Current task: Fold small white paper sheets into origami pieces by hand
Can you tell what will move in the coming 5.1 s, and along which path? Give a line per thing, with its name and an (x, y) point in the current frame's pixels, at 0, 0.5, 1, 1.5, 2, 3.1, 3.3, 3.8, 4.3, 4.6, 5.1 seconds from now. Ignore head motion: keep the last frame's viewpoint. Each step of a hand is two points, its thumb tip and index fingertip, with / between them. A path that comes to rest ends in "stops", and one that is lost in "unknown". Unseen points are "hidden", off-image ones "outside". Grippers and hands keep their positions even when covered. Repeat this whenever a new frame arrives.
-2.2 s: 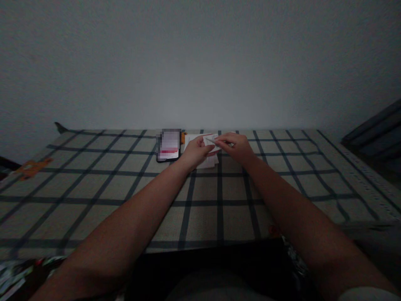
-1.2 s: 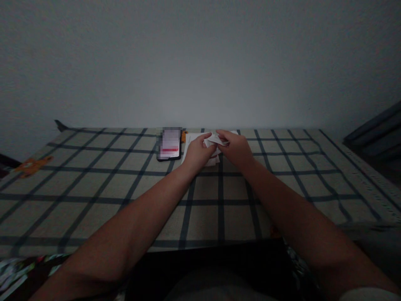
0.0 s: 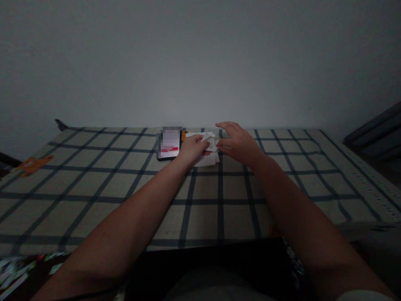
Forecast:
left hand: (211, 143)/(212, 141) (213, 143)/(212, 140) (212, 142)/(212, 140) (215, 141)/(215, 141) (216, 143)/(216, 136) (217, 142)/(215, 139) (216, 142)/(215, 140) (217, 144)/(215, 142) stops
right hand: (221, 147)/(218, 146) (218, 148)/(217, 148) (218, 146)/(217, 147) (216, 143)/(210, 128) (215, 139)/(213, 123) (212, 142)/(208, 133) (213, 142)/(210, 130) (214, 142)/(209, 132) (215, 140)/(210, 130) (214, 140)/(209, 133) (217, 137)/(209, 133)

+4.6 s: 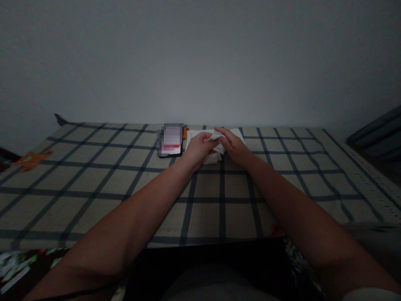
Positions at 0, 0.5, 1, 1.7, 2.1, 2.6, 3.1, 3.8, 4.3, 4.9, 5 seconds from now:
right hand: (217, 137)/(211, 130) (219, 134)/(211, 130) (216, 138)/(213, 130) (217, 140)/(213, 139) (216, 140)/(213, 139) (216, 139)/(218, 141) (215, 140)/(218, 145) (219, 138)/(222, 140) stops

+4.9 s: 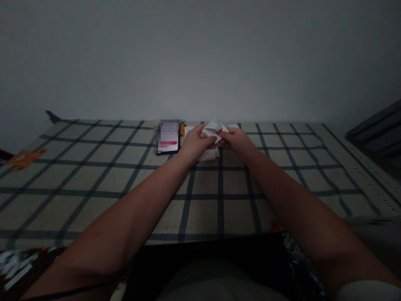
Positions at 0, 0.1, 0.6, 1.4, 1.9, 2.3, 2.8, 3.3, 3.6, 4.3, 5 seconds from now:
white folded origami paper: (214, 130) (214, 131) (213, 134) (210, 134) (213, 138) (218, 140) (215, 141) (214, 143) stops
left hand: (219, 139)/(216, 131) (218, 139)/(215, 129) (217, 135)/(215, 136) (212, 131)/(209, 137) (214, 140)/(211, 141) (220, 136)/(214, 146) (215, 129)/(215, 129) (217, 130)/(217, 133) (216, 127)/(216, 132) (216, 129)/(215, 132) (215, 129)/(212, 133)
right hand: (214, 131)/(220, 138) (214, 131)/(218, 138) (213, 137)/(220, 143) (210, 139)/(216, 147) (217, 129)/(218, 127) (217, 129)/(215, 136) (215, 131)/(214, 141) (215, 131)/(215, 140) (214, 133)/(213, 139) (214, 133)/(213, 140) (213, 135)/(213, 142)

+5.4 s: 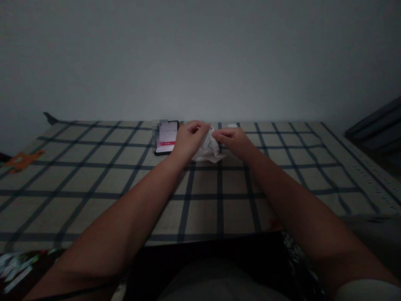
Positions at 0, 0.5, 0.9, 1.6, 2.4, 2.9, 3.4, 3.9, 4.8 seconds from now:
white folded origami paper: (210, 144) (211, 139) (214, 139) (214, 139) (215, 140) (214, 141) (211, 140) (212, 140) (213, 136)
left hand: (210, 124)/(208, 131) (212, 131)/(209, 132) (213, 131)/(211, 133) (214, 131)/(211, 133) (212, 131)/(209, 132) (216, 130)/(213, 133) (214, 127)/(211, 133) (213, 129)/(210, 136) (213, 131)/(214, 129)
right hand: (211, 136)/(209, 140) (214, 132)/(212, 135) (214, 131)/(215, 138) (215, 130)/(215, 138) (213, 132)/(214, 136) (212, 133)/(213, 137) (211, 135)/(213, 140) (212, 135)/(213, 139) (215, 131)/(218, 134)

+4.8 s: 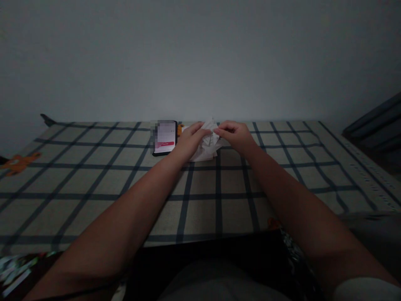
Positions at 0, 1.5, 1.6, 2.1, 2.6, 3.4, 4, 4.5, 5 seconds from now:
white folded origami paper: (211, 136) (208, 137) (208, 137) (210, 135) (219, 125) (213, 134) (212, 140) stops
left hand: (211, 131)/(212, 129) (211, 136)/(207, 120) (211, 136)/(207, 120) (211, 140)/(205, 117) (213, 129)/(209, 117) (213, 132)/(214, 132) (212, 131)/(211, 135) (210, 128)/(210, 131) (208, 128)/(211, 131)

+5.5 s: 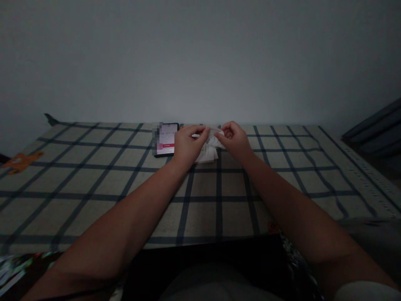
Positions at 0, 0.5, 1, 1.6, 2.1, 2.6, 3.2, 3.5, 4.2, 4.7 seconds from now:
right hand: (214, 134)/(221, 132) (216, 133)/(220, 135) (215, 130)/(220, 128) (215, 133)/(216, 136) (216, 133)/(218, 129) (214, 134)/(221, 137) (215, 136)/(220, 139) (216, 138)/(222, 142) (214, 138)/(220, 142) (219, 133)/(219, 132)

